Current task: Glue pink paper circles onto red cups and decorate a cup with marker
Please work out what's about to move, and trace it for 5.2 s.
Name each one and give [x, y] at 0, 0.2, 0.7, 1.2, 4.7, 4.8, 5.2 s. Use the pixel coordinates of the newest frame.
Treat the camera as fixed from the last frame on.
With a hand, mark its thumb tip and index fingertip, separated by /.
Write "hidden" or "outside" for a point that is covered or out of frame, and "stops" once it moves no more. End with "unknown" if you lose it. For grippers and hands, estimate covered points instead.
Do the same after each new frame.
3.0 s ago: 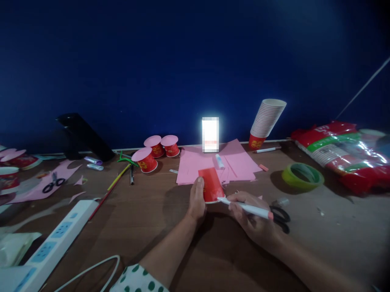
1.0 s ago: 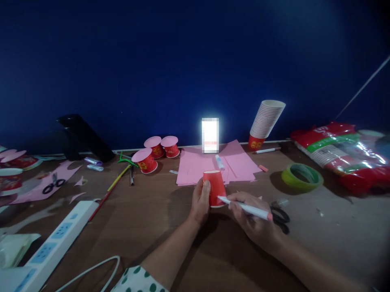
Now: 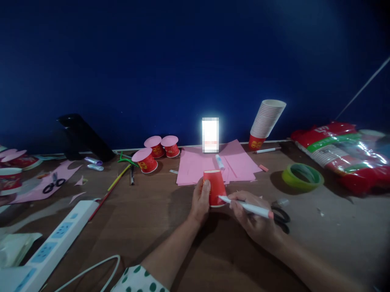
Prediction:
left hand: [209, 179]/[215, 184] [209, 180]/[214, 183] [207, 179]/[212, 185] [205, 179]/[210, 186] [200, 177]/[211, 180] stops

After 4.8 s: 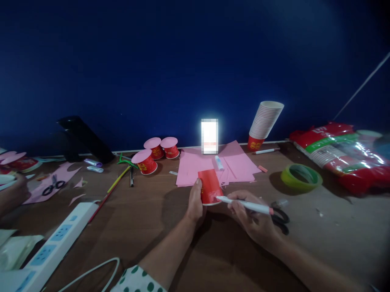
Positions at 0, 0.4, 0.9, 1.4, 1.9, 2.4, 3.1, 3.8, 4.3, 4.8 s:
red paper cup: [210, 187] [211, 187] [211, 187] [211, 187] [211, 187] [211, 189] [211, 188] [212, 190] [216, 194] [216, 195]
right hand: [233, 201]/[229, 201] [234, 201]/[231, 200] [233, 202]/[230, 202] [230, 205]/[227, 203] [234, 203]/[229, 201] [236, 201]/[232, 199] [236, 199]/[233, 196] stops

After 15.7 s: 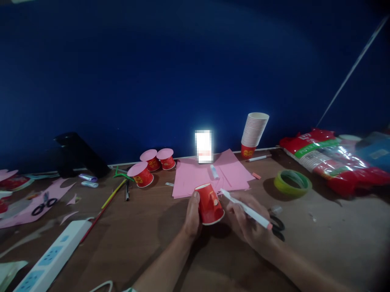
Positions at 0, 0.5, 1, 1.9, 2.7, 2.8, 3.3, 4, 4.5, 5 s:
red paper cup: [209, 204] [205, 199] [208, 194] [209, 194] [211, 192] [212, 192] [214, 195] stops
white marker with pink end: [246, 208] [235, 211] [238, 205] [238, 202] [248, 202] [247, 200] [243, 204] stops
right hand: [235, 206]/[230, 204] [224, 209]/[221, 203] [227, 203]/[225, 196] [228, 200]/[226, 193] [238, 195]/[232, 186] [238, 197]/[232, 187] [234, 203]/[230, 199] stops

